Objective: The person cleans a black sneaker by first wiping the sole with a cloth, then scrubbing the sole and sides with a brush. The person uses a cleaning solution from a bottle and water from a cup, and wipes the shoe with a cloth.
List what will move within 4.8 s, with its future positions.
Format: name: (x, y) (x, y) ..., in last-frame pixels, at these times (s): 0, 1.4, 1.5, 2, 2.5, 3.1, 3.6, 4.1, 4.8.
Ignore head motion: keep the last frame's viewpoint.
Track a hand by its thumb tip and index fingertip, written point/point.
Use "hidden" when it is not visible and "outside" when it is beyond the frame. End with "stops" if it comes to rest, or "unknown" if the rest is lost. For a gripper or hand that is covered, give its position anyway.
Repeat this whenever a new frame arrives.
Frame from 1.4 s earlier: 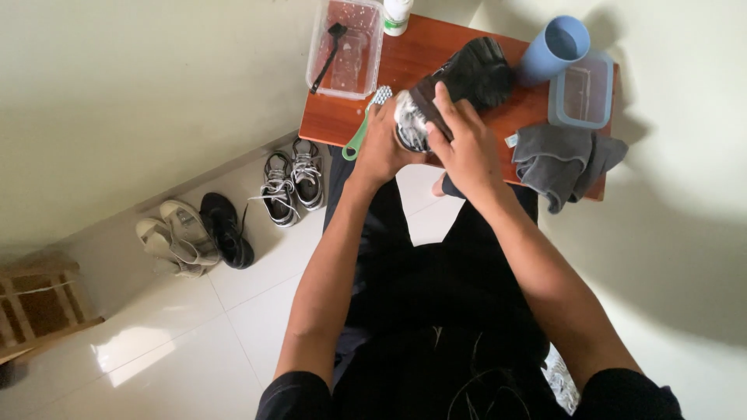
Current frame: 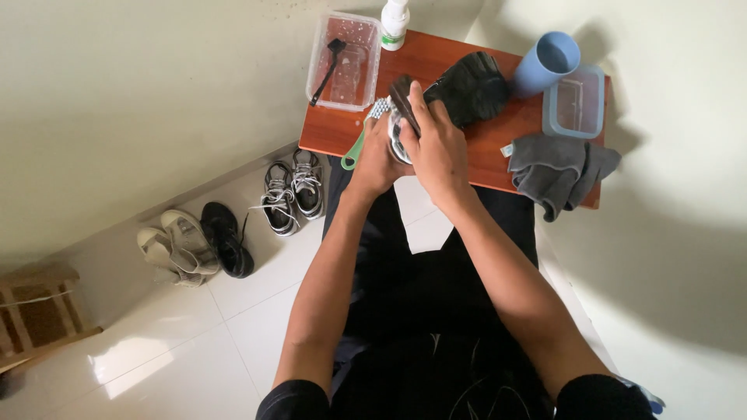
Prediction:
dark wooden scrub brush: (405, 105) (431, 146) (422, 125) (427, 148) (414, 111) (428, 176) (423, 150) (425, 135) (440, 170)
left hand: (428, 171)/(410, 119) (429, 168)/(409, 110) stops
right hand: (404, 121)/(413, 84) (425, 162)/(437, 125) (417, 137)/(429, 100) (423, 165)/(435, 127) (413, 127)/(424, 88) (426, 191)/(428, 154) (420, 164)/(434, 130) (422, 149)/(435, 116) (441, 177)/(455, 147)

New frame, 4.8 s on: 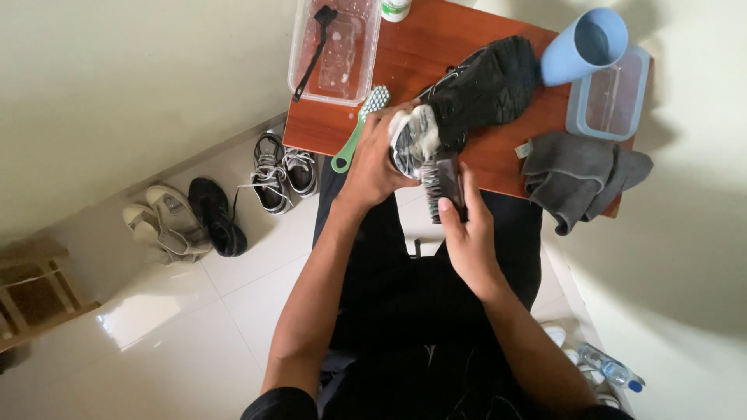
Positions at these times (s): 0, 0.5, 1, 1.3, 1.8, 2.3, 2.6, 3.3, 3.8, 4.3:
black sneaker: (462, 103) (473, 105) (474, 87) (477, 88) (478, 84) (485, 77) stops
dark wooden scrub brush: (444, 190) (473, 157) (483, 141) (490, 146) (496, 148) (516, 145) (484, 123) (318, 132) (316, 123) (311, 121)
left hand: (434, 184)/(413, 114) (435, 192)/(426, 125) (430, 156)/(435, 117) (418, 169)/(442, 127) (421, 162)/(449, 126) (429, 187)/(455, 123) (449, 187)/(429, 115) (298, 149)/(278, 118) (301, 139)/(280, 107) (286, 92)/(287, 87)
right hand: (445, 200)/(463, 163) (492, 157)/(481, 165) (499, 140)/(477, 143) (502, 144)/(480, 146) (506, 145)/(481, 149) (531, 150)/(507, 142) (498, 136)/(505, 107) (328, 147)/(350, 112) (332, 145)/(351, 117) (358, 101)/(358, 87)

